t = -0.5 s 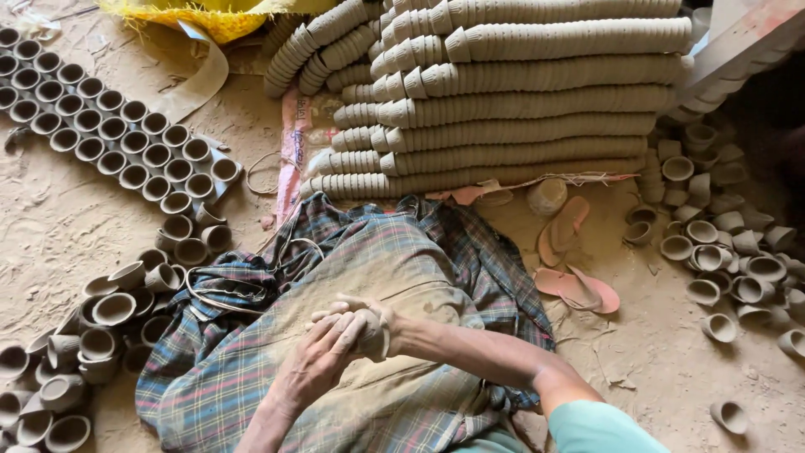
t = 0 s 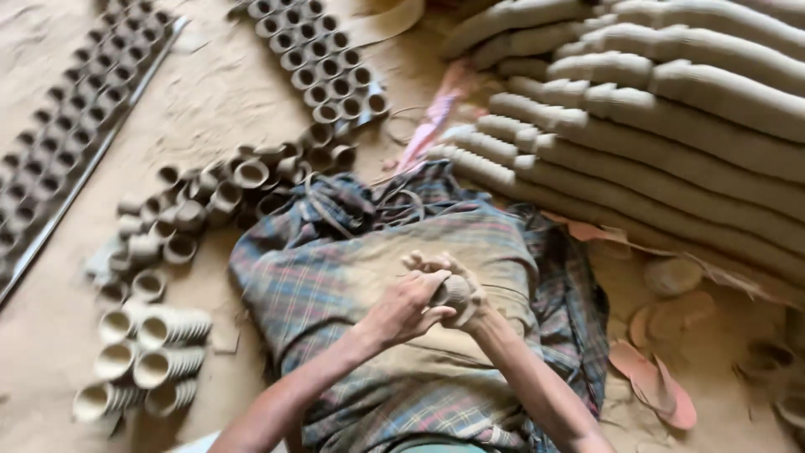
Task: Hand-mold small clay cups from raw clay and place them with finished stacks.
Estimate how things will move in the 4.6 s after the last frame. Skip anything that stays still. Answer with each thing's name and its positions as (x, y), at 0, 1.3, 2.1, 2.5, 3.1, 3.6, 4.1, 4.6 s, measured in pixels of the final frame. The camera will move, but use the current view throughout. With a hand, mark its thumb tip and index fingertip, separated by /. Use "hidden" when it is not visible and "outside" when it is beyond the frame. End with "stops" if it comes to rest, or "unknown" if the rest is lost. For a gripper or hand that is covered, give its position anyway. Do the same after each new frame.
small ribbed clay cup: (452, 294) (417, 271) (431, 271) (443, 272) (451, 284) (455, 286) (453, 290) (457, 281)
left hand: (451, 315)/(444, 281) (406, 272)/(423, 262) (438, 294)/(428, 253) (447, 290)/(435, 251) (445, 299)/(441, 256) (449, 282)/(449, 279) (457, 302)/(445, 266) (458, 300)/(442, 263)
right hand: (441, 258)/(435, 267) (469, 231)/(460, 248) (467, 246)/(432, 239) (469, 256)/(438, 237) (466, 264)/(439, 247) (475, 264)/(452, 243) (468, 273)/(451, 244) (482, 262)/(458, 240)

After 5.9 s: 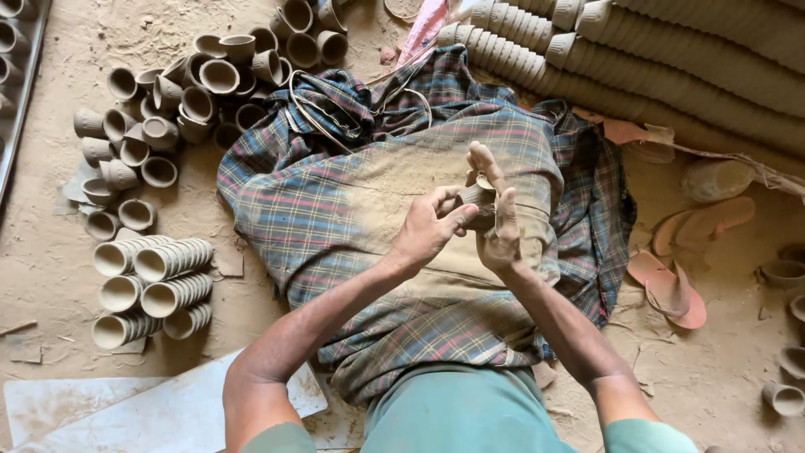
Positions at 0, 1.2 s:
left hand: (472, 210)/(470, 193) (475, 214)/(466, 167)
right hand: (516, 191)/(481, 149) (500, 187)/(477, 147)

